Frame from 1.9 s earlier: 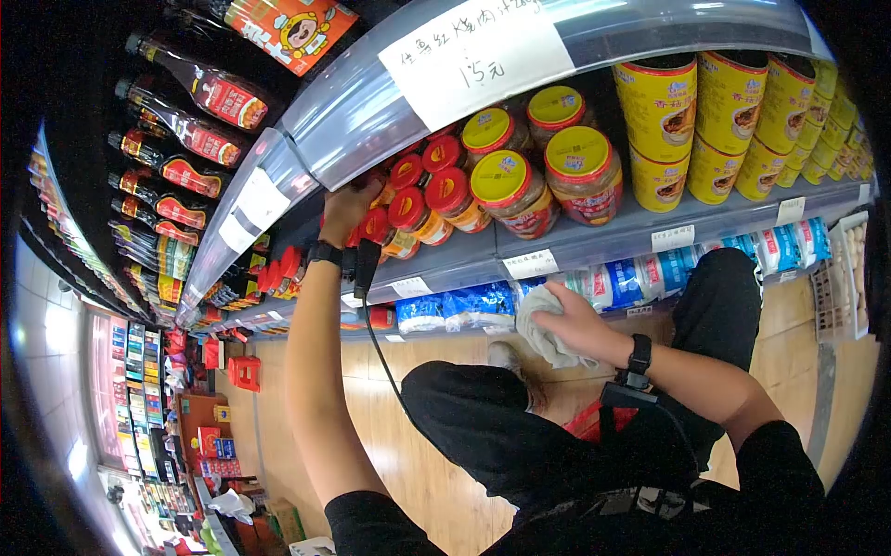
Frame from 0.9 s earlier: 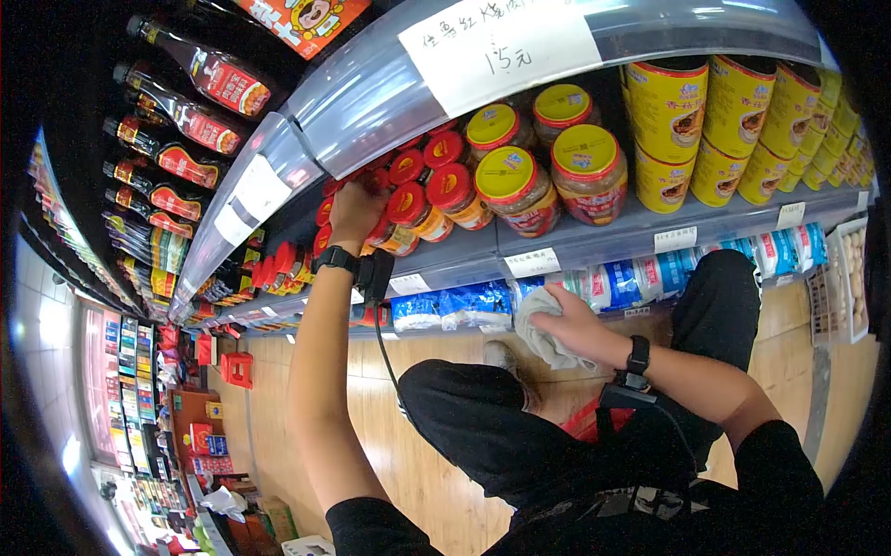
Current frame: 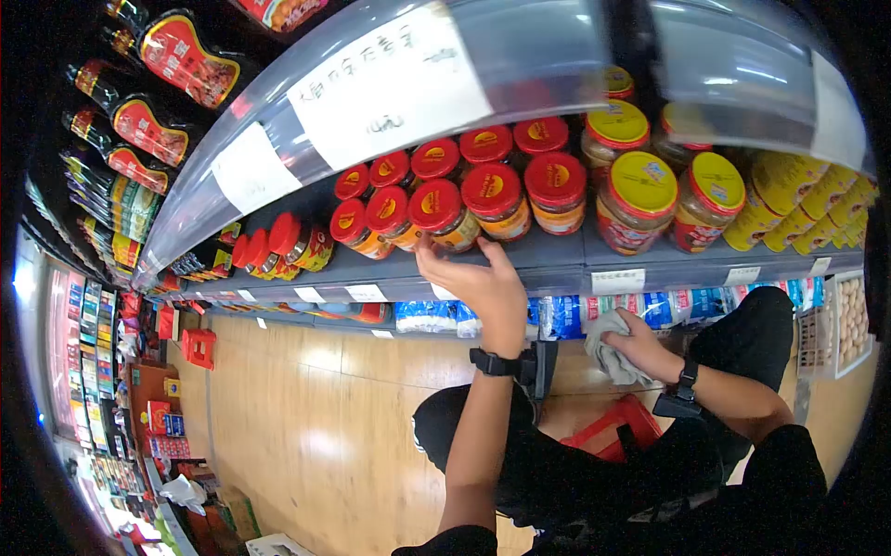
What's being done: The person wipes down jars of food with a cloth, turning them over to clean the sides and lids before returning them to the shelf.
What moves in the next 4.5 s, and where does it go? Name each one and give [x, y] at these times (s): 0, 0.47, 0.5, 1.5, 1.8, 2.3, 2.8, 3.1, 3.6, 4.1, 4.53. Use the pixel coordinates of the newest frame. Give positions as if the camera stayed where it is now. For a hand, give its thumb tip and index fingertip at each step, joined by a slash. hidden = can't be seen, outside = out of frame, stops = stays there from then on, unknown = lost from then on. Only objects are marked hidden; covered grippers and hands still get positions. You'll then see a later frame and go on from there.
grey cloth: [613, 347] [595, 369] [594, 367] [595, 347] [606, 338] stops
left hand: [480, 240]/[422, 233] [468, 242]/[418, 228] [468, 241]/[418, 228] [463, 241]/[412, 230] [429, 210]/[403, 196] [516, 244]/[496, 249] [510, 243]/[491, 245] [523, 242]/[489, 247] [519, 237]/[487, 246] [488, 238]/[470, 233] [441, 214]/[427, 204]
right hand: [605, 337]/[603, 321] [591, 357]/[580, 357] [590, 362]/[580, 361] [607, 330]/[584, 330] [619, 314]/[589, 321] [618, 316]/[596, 319] [610, 316]/[591, 322] [610, 321]/[592, 326] [609, 325]/[590, 328] [609, 326]/[590, 331] [608, 332]/[593, 332]

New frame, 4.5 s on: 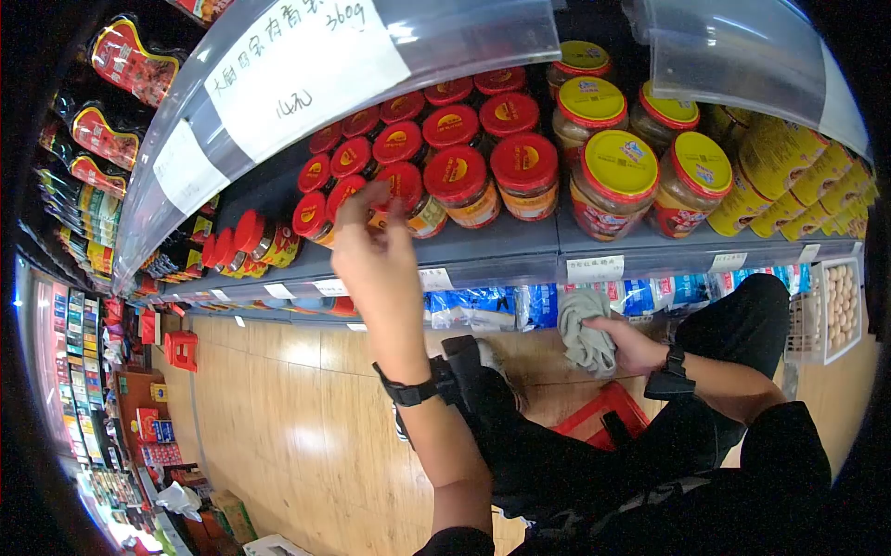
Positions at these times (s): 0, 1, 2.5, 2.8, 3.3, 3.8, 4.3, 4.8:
grey cloth: [586, 329] [586, 333] [594, 330] [594, 330] [597, 322] [603, 322] [607, 358] [621, 379]
red-lidded jar with orange label: hidden hidden hidden hidden hidden hidden [493, 347] [582, 358]
left hand: [400, 203]/[385, 192] [397, 215]/[391, 204] [357, 220]/[339, 198] [330, 242]/[317, 219] [372, 170]/[344, 139] [274, 151]/[264, 136] [433, 320]/[497, 292] [564, 322]/[572, 309]
right hand: [587, 322]/[572, 321] [587, 328]/[572, 319] [604, 306]/[582, 307] [603, 298]/[575, 314] [609, 284]/[573, 298] [620, 290]/[586, 295] [598, 348]/[580, 330] [615, 402]/[608, 371]

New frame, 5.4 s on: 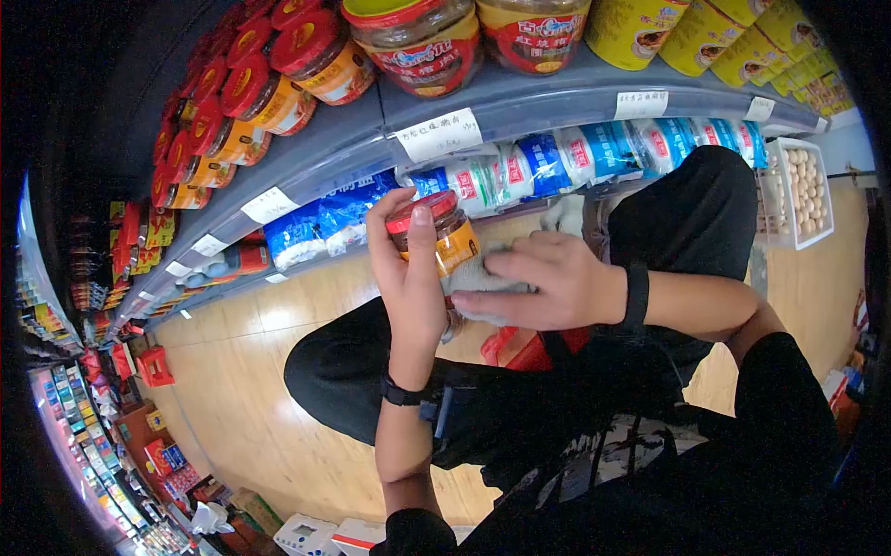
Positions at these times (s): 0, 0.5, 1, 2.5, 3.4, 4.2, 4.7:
grey cloth: [483, 289] [490, 280] [505, 257] [522, 278] [527, 225] [522, 222] [520, 217]
red-lidded jar with orange label: [439, 243] [444, 247] [448, 249] [458, 247] [470, 232] [475, 224] [470, 217]
left hand: [419, 208]/[412, 194] [407, 207]/[420, 203] [396, 203]/[420, 199] [400, 200]/[428, 193] [411, 205]/[449, 191] [449, 203]/[469, 189] [459, 207]/[461, 188]
right hand: [508, 295]/[463, 301] [499, 304]/[465, 298] [503, 288]/[472, 247] [500, 252]/[495, 224] [505, 227]/[502, 186] [512, 244]/[506, 204] [511, 252]/[496, 218]

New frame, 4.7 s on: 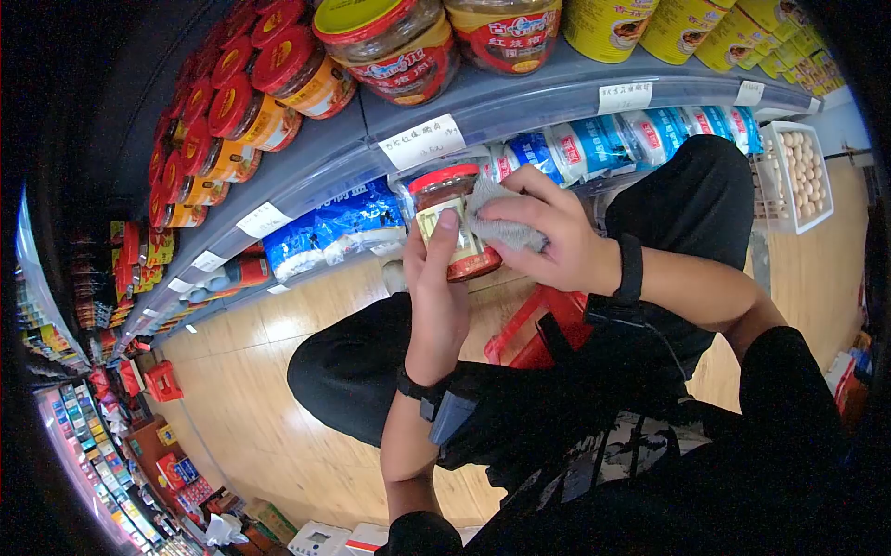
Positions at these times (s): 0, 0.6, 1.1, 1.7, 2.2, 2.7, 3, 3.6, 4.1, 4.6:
grey cloth: [504, 220] [509, 219] [508, 207] [514, 215] [514, 213] [506, 251] [518, 264] [499, 283] [499, 281] [515, 215]
red-lidded jar with orange label: [455, 222] [455, 222] [455, 216] [460, 219] [454, 221] [456, 227] [471, 236] [463, 228] [464, 234] [466, 227]
left hand: [442, 213]/[446, 194] [418, 215]/[440, 194] [426, 211]/[449, 193] [416, 219]/[445, 194] [410, 216]/[441, 188] [421, 216]/[449, 195] [442, 221]/[447, 190] [453, 217]/[431, 189] [441, 222]/[448, 202] [443, 215]/[468, 196]
right hand: [498, 255]/[480, 223] [496, 248]/[486, 206] [497, 239]/[487, 191] [499, 245]/[494, 194] [501, 251]/[493, 201] [507, 286]/[502, 239] [512, 294]/[514, 255] [507, 309]/[494, 289] [507, 301]/[484, 305] [503, 252]/[522, 221]

